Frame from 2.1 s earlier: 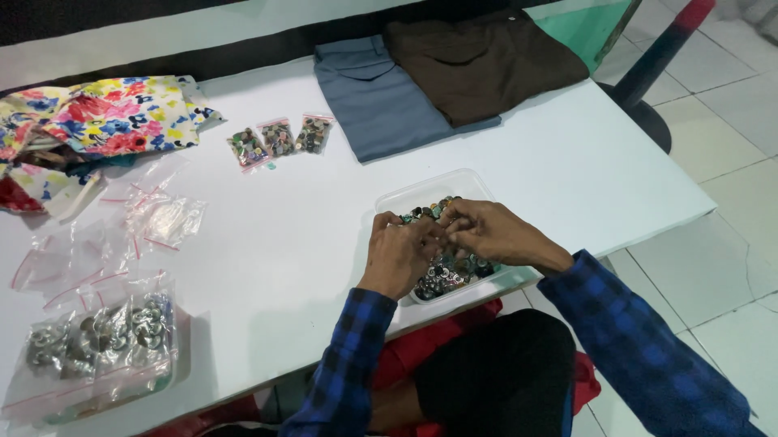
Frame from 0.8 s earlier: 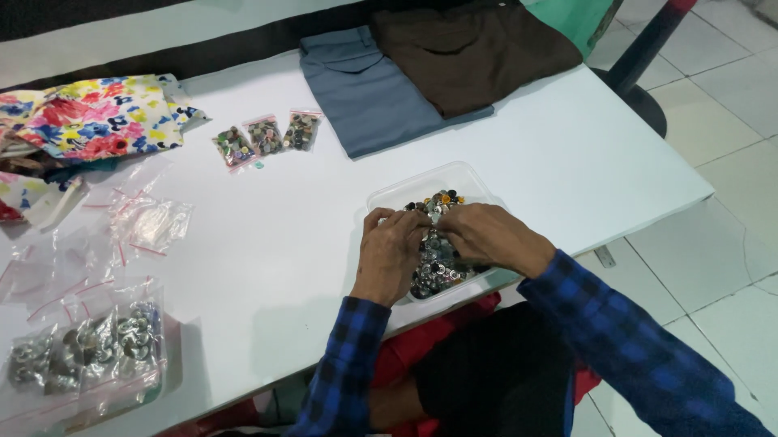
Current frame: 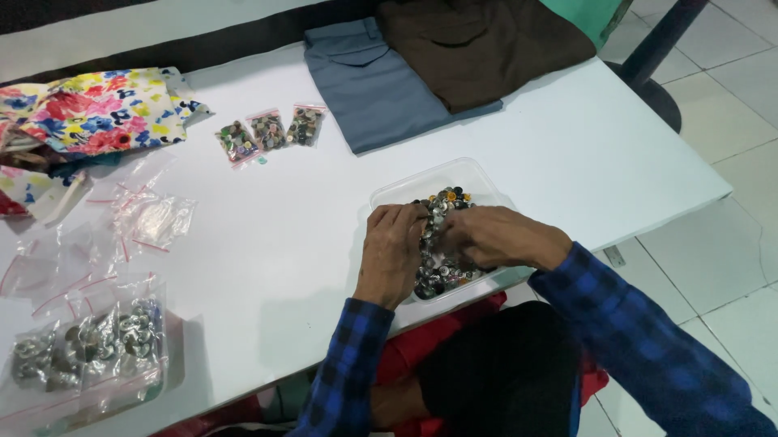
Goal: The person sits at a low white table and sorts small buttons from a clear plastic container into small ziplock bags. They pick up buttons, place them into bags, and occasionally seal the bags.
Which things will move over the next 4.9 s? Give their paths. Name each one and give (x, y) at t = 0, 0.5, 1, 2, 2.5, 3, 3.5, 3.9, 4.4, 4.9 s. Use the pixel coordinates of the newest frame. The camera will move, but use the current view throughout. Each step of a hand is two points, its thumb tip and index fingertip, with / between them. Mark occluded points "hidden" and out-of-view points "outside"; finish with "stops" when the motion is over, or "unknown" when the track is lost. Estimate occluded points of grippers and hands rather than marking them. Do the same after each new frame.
left hand: (423, 220)/(429, 214) (418, 220)/(424, 215) (413, 211)/(419, 206) (413, 210)/(416, 205) (413, 210)/(415, 205) (411, 209)/(415, 203) (412, 211)/(417, 206) (414, 211)/(417, 206) (413, 208)/(417, 203) (418, 206)/(418, 202)
right hand: (454, 252)/(440, 256) (444, 229)/(435, 220) (443, 239)/(432, 236) (438, 262)/(419, 255) (435, 251)/(428, 247) (480, 276)/(474, 267) (474, 253)/(475, 237) (441, 256)/(442, 249) (445, 240)/(433, 234) (437, 234)/(427, 227)

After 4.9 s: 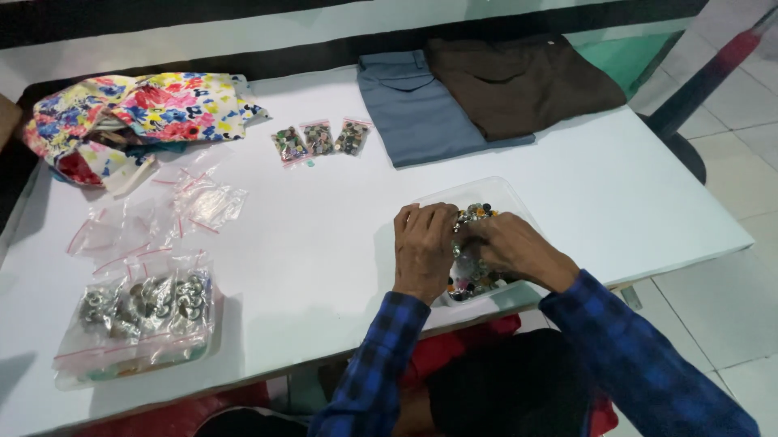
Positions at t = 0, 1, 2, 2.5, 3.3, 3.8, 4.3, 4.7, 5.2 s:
left hand: (455, 216)/(455, 213) (325, 268)/(328, 264) (325, 278)/(328, 272) (323, 280)/(329, 273) (324, 280)/(329, 270) (322, 280)/(331, 269) (326, 277)/(329, 272) (329, 287)/(332, 281) (330, 290)/(333, 277)
right hand: (467, 247)/(457, 240) (336, 267)/(336, 261) (337, 272)/(334, 264) (337, 273)/(336, 264) (337, 273)/(334, 265) (338, 273)/(334, 263) (337, 272)/(336, 264) (343, 286)/(340, 277) (338, 287)/(336, 275)

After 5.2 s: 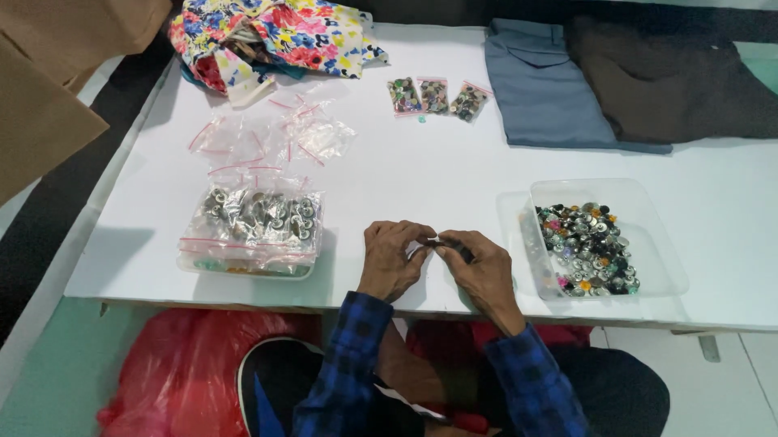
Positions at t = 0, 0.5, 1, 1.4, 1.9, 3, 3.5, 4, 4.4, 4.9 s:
left hand: (428, 250)/(434, 238) (424, 252)/(433, 232) (431, 254)/(429, 226) (468, 232)/(471, 217) (565, 237)/(580, 234) (550, 233)/(592, 205) (559, 226)/(582, 216) (574, 233)/(589, 218) (578, 239)/(592, 227) (572, 231)/(591, 220)
right hand: (440, 249)/(440, 236) (442, 246)/(441, 233) (444, 249)/(450, 231) (509, 278)/(512, 257) (597, 254)/(600, 240) (582, 246)/(572, 234) (599, 241)/(590, 232) (616, 229)/(604, 231) (627, 247)/(612, 238) (643, 229)/(618, 223)

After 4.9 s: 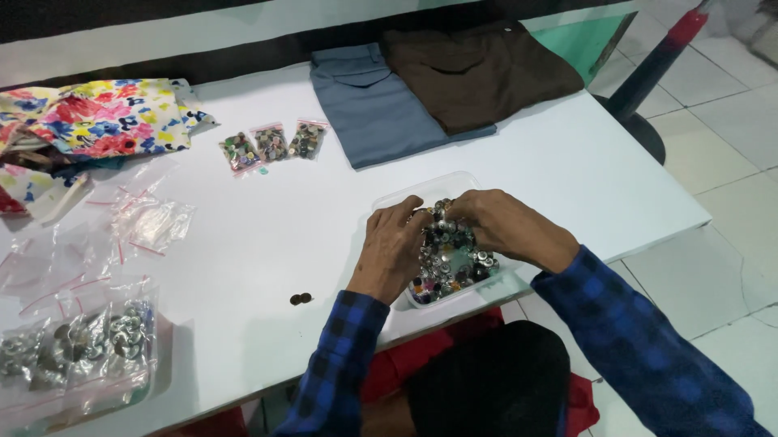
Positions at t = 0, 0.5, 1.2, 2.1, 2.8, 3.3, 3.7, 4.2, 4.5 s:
right hand: (464, 222)/(447, 221) (459, 240)/(456, 238) (439, 231)/(438, 235) (459, 232)/(458, 233) (475, 234)/(472, 227) (478, 249)/(477, 242) (472, 223)/(466, 221) (449, 229)/(443, 231) (456, 222)/(452, 232)

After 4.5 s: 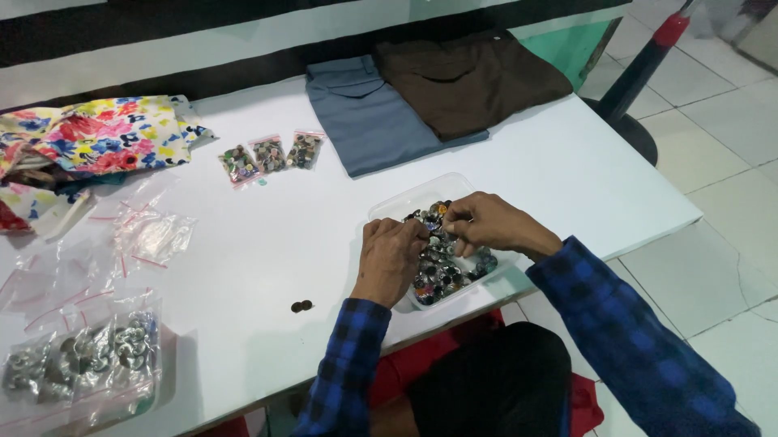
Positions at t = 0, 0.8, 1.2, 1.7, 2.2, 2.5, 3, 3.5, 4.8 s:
dark round button: hidden hidden hidden hidden (293, 325) (302, 317) (299, 316) (301, 315) (310, 325)
left hand: (419, 244)/(423, 236) (420, 247)/(426, 236) (426, 245)/(426, 238) (408, 243)/(411, 239) (293, 327)/(289, 322) (299, 323)/(300, 315) (297, 324)/(290, 312) (303, 322)/(290, 300) (310, 333)/(302, 317)
right hand: (448, 227)/(445, 236) (441, 224)/(433, 225) (439, 235)/(428, 229) (427, 226)/(413, 218) (316, 318)/(309, 317) (314, 313)/(310, 308) (314, 311)/(313, 294) (315, 313)/(310, 297) (320, 325)/(313, 309)

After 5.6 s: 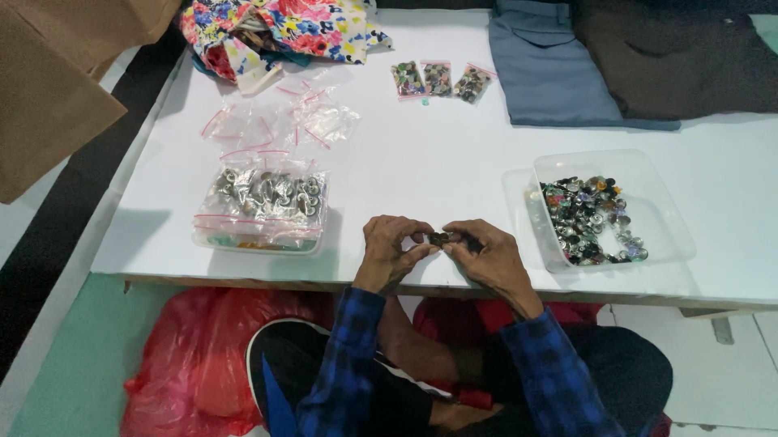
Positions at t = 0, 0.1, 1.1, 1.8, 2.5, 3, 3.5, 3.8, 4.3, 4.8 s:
left hand: (435, 250)/(432, 232) (435, 251)/(432, 232) (485, 226)/(482, 211) (568, 205)/(585, 194) (592, 210)/(597, 189) (582, 210)/(592, 199) (576, 209)/(582, 202) (574, 207)/(579, 204) (579, 205)/(591, 201) (578, 199)/(592, 193)
right hand: (448, 246)/(446, 226) (449, 246)/(446, 226) (540, 241)/(544, 223) (617, 201)/(607, 196) (619, 197)/(612, 194) (609, 198)/(600, 197) (603, 220)/(599, 218) (604, 227)/(601, 221) (613, 218)/(601, 220) (602, 215)/(594, 212)

